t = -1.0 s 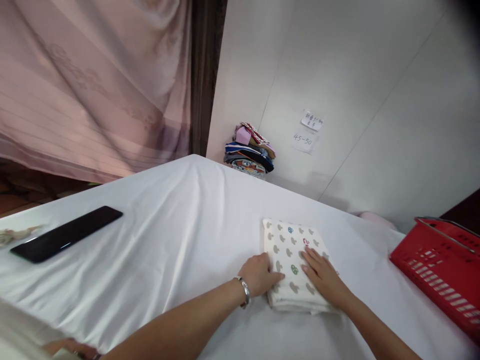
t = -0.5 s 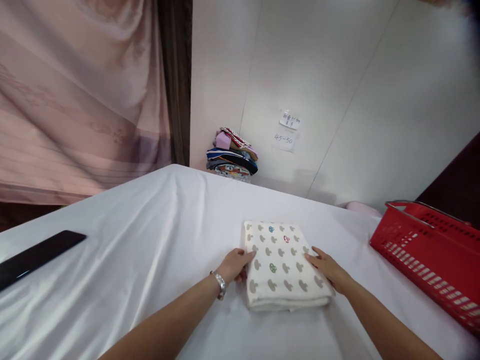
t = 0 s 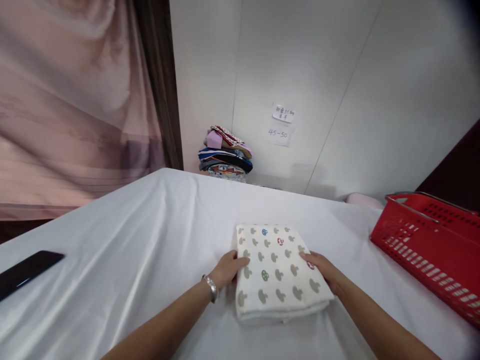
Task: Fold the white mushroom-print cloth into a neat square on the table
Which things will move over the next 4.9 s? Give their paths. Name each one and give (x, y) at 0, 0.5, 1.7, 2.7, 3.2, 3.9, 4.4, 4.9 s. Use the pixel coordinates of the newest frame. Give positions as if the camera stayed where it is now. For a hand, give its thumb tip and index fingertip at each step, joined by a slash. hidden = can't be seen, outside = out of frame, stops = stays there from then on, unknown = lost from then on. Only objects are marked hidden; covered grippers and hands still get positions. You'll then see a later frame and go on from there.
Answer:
white mushroom-print cloth: (277, 268) (261, 238) (266, 235) (261, 239) stops
left hand: (250, 259)/(246, 260) (238, 230)/(233, 231) (260, 260)/(259, 261) (265, 258)/(266, 243) (256, 250)/(259, 242) (251, 232)/(246, 221) (252, 217)/(244, 209) (246, 226)/(237, 214)
right hand: (300, 255)/(294, 256) (287, 234)/(292, 229) (298, 259)/(293, 263) (296, 265)/(297, 271) (262, 250)/(259, 238) (265, 219)/(268, 211) (265, 221)/(268, 213) (272, 229)/(273, 221)

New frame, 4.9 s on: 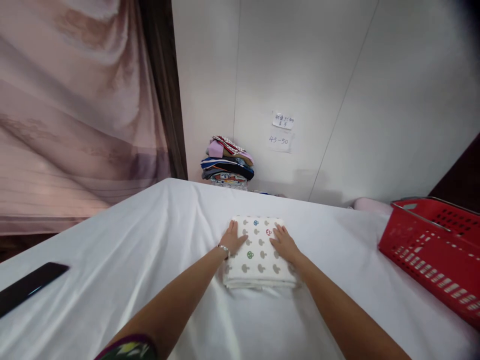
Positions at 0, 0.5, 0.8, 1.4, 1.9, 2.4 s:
white mushroom-print cloth: (259, 250) (261, 251) (265, 257) (268, 265) (282, 272) (283, 290)
left hand: (246, 235)/(237, 222) (243, 245)/(237, 246) (246, 253)/(242, 254) (245, 259)/(242, 262) (276, 269)/(267, 273) (281, 296)/(280, 294)
right hand: (272, 239)/(273, 229) (287, 250)/(292, 245) (291, 249)/(282, 255) (296, 253)/(286, 261) (294, 262)/(293, 259) (290, 290)/(287, 283)

